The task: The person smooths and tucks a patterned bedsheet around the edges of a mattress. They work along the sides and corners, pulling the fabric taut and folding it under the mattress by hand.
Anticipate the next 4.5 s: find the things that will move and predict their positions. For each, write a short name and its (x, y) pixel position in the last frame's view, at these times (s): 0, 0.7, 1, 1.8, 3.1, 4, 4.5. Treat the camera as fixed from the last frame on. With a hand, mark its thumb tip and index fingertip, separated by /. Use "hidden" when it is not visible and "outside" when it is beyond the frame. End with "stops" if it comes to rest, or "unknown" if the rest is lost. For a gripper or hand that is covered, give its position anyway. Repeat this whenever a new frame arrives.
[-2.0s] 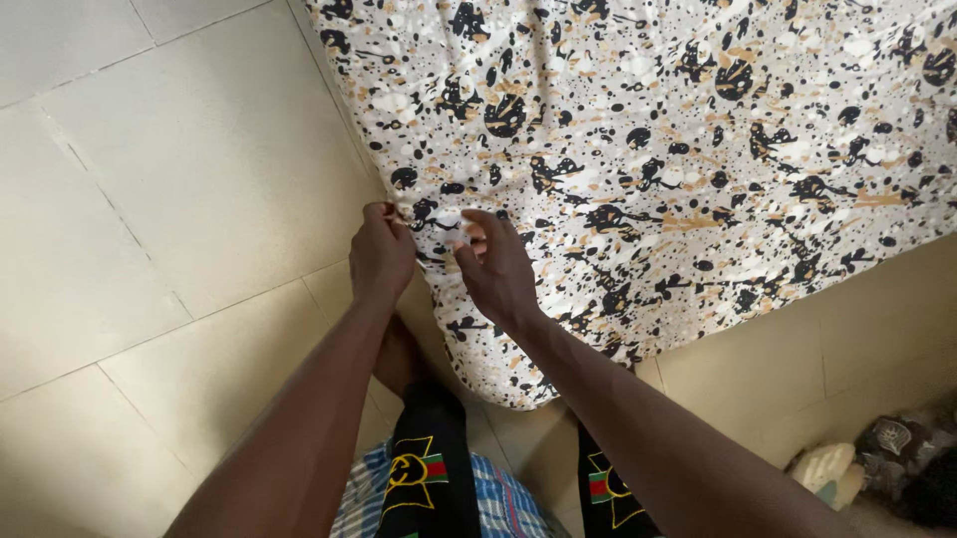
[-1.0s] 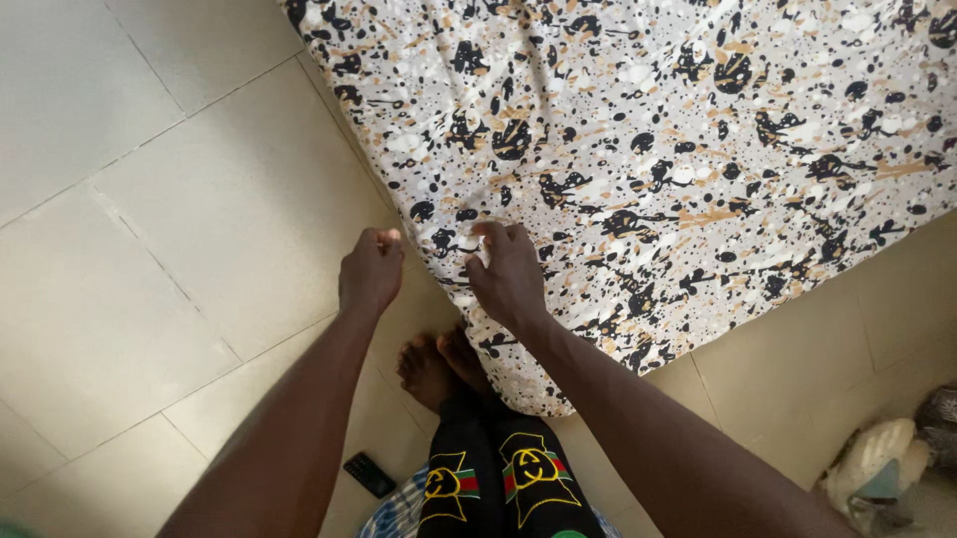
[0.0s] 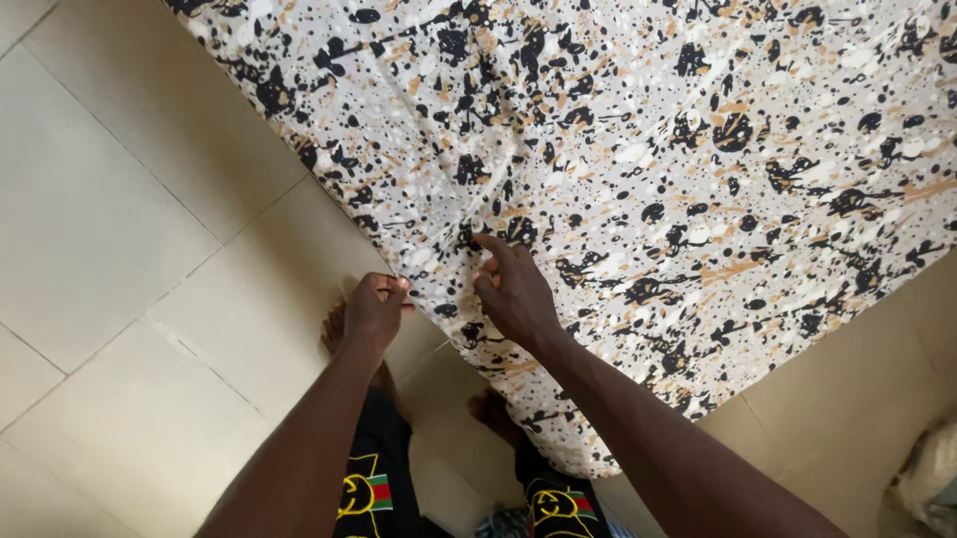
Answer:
splatter-patterned bedsheet: (613, 179) (557, 153) (536, 130) (512, 127) (512, 122) (537, 123) (522, 111)
left hand: (408, 283)/(400, 286) (281, 150)/(330, 165) (264, 130)/(316, 128) (254, 109)/(311, 100) (186, 44)/(241, 29) (208, 32)/(272, 37) outside
right hand: (478, 280)/(477, 240) (396, 141)/(406, 106) (358, 129)/(370, 93) (305, 75)/(323, 43) (281, 97)/(288, 58) (303, 106)/(291, 78) (265, 65)/(272, 53)

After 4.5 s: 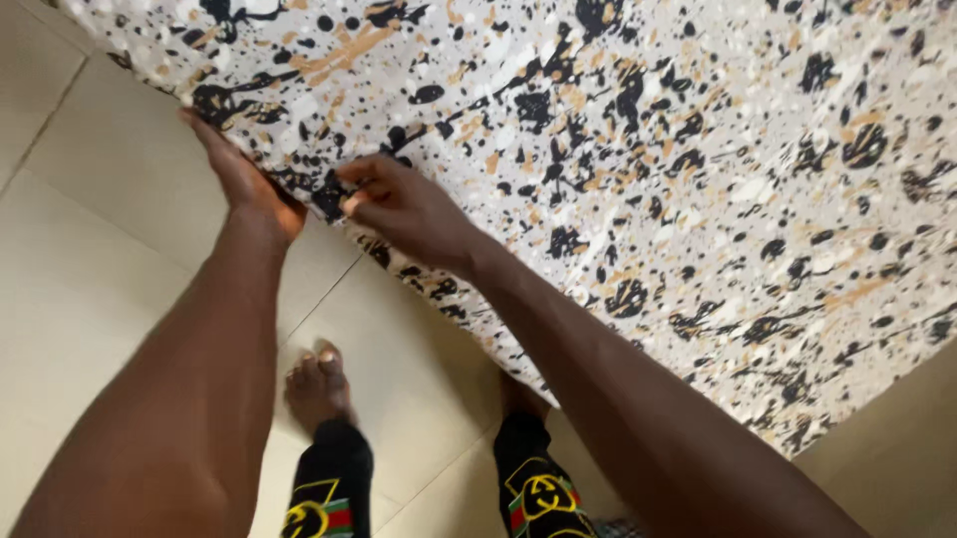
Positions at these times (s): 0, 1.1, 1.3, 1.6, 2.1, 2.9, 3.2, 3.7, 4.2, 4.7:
splatter-patterned bedsheet: (613, 164) (667, 293) (679, 301) (685, 306) (654, 319) (537, 269) (512, 276) (502, 259) (499, 238) (465, 200)
left hand: (179, 114)/(259, 82) (424, 287)/(412, 304) (419, 294)/(408, 306) (448, 303)/(437, 310) (445, 311)/(436, 318) (344, 244)/(394, 239) (348, 235)/(402, 228) (370, 223)/(413, 215) (371, 228)/(387, 226) (298, 208)/(321, 204)
right hand: (344, 202)/(339, 174) (547, 331)/(544, 321) (549, 340)/(544, 328) (546, 340)/(537, 329) (489, 347)/(491, 318) (436, 330)/(459, 301) (439, 320)/(475, 296) (453, 301)/(467, 282) (421, 303)/(433, 287) (344, 267)/(350, 249)

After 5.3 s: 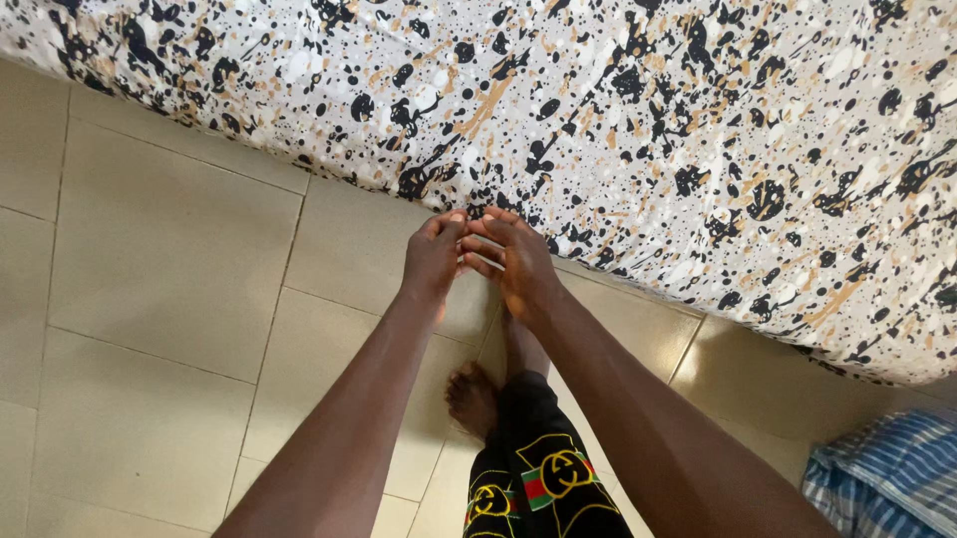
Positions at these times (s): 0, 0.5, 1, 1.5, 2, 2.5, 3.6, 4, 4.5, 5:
splatter-patterned bedsheet: (568, 127) (574, 97) (535, 128) (503, 159) (507, 194) (495, 201) (501, 184) (495, 170) (465, 163) (423, 127)
left hand: (457, 215)/(466, 211) (479, 201)/(482, 211) (471, 217)/(472, 234) (471, 220)/(469, 235) (468, 228)/(472, 235) (413, 196)/(458, 189) (415, 185)/(447, 175) (410, 203)/(411, 194) (398, 205)/(399, 201) (284, 146)/(299, 165)
right hand: (491, 221)/(487, 211) (512, 206)/(502, 204) (511, 228)/(496, 242) (503, 233)/(489, 243) (514, 252)/(505, 251) (567, 252)/(542, 224) (587, 246)/(555, 214) (464, 231)/(455, 230) (441, 224)/(428, 220) (379, 186)/(371, 196)

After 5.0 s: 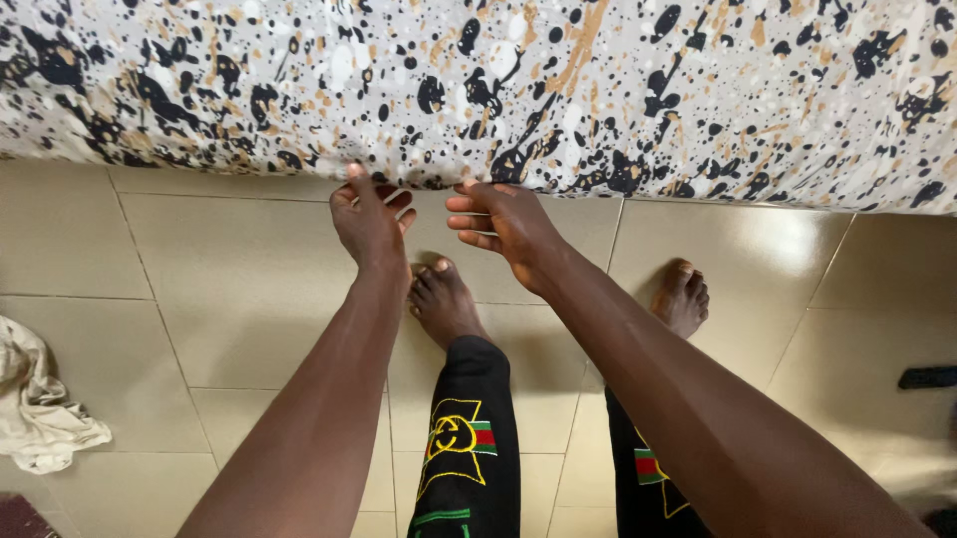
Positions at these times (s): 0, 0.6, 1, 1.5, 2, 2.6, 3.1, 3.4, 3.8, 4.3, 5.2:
splatter-patterned bedsheet: (501, 93) (453, 67) (467, 68) (473, 27) outside (433, 34) (442, 54) (444, 45) (426, 60) (295, 31) (747, 85)
left hand: (352, 170)/(369, 182) (354, 175)/(356, 188) (298, 179)/(317, 191) (283, 186)/(297, 197) (267, 165)/(274, 186) (204, 174)/(268, 150) (215, 153)/(241, 111) (196, 152)/(222, 133) (136, 150)/(187, 125) outside/(4, 153) (464, 208)/(384, 210)
right hand: (473, 185)/(462, 195) (422, 179)/(411, 181) (392, 174)/(384, 178) (363, 155)/(361, 156) (322, 123)/(337, 122) (267, 104)/(279, 106) (220, 103)/(230, 90) (200, 86)/(213, 81) (162, 100)/(177, 91) (73, 121)/(101, 97) (591, 235)/(617, 182)

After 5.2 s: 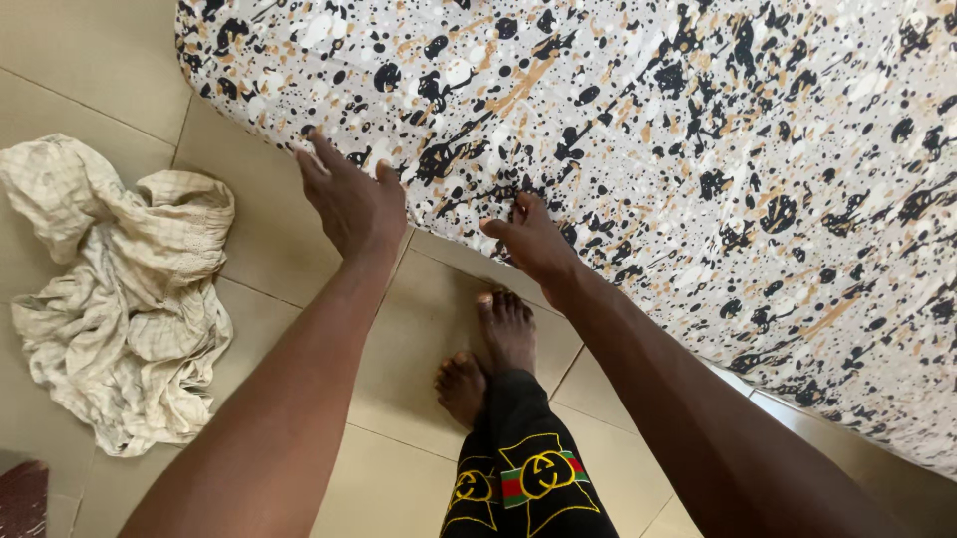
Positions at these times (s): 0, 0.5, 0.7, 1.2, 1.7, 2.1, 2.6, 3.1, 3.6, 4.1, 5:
splatter-patterned bedsheet: (628, 157) (634, 132) (636, 112) (601, 84) (530, 75) (517, 89) (541, 108) (522, 70) (496, 72) (503, 94) (477, 38)
left hand: (385, 166)/(310, 133) (387, 173)/(354, 111) (386, 175)/(357, 118) (387, 166)/(366, 132) (260, 80)/(175, 9) (226, 92)/(213, 114) (233, 112)/(229, 122) (182, 79)/(256, 117) (167, 87)/(236, 90) (229, 103)/(244, 110) (244, 23)/outside
right hand: (483, 227)/(520, 204) (508, 164)/(495, 156) (456, 161)/(450, 102) (394, 151)/(380, 98) (377, 139)/(384, 109) (360, 142)/(389, 104) (355, 142)/(388, 96) (291, 47)/outside (303, 56)/outside (351, 38)/outside (266, 54)/outside

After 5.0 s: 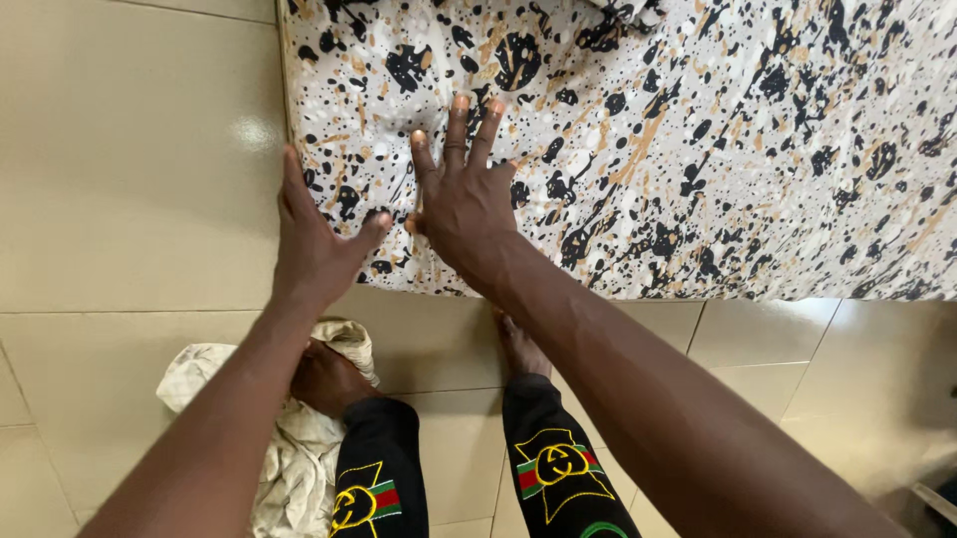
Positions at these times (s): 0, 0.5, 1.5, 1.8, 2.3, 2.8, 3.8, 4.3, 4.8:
splatter-patterned bedsheet: (621, 149) (620, 169) (586, 195) (579, 203) (576, 203) (575, 196) (673, 150) (641, 94) (651, 29)
left hand: (388, 216)/(280, 149) (331, 264)/(324, 280) (379, 286)/(375, 304) (416, 294)/(408, 307) (433, 295)/(440, 305) (337, 223)/(289, 192) (364, 233)/(392, 152) (326, 200)/(348, 162) outside
right hand: (406, 229)/(418, 132) (408, 266)/(408, 223) (500, 289)/(480, 299) (509, 294)/(491, 300) (498, 313)/(487, 319) (503, 295)/(484, 305) (445, 188)/(488, 107) (380, 168)/(412, 100) (366, 141)/(403, 135)

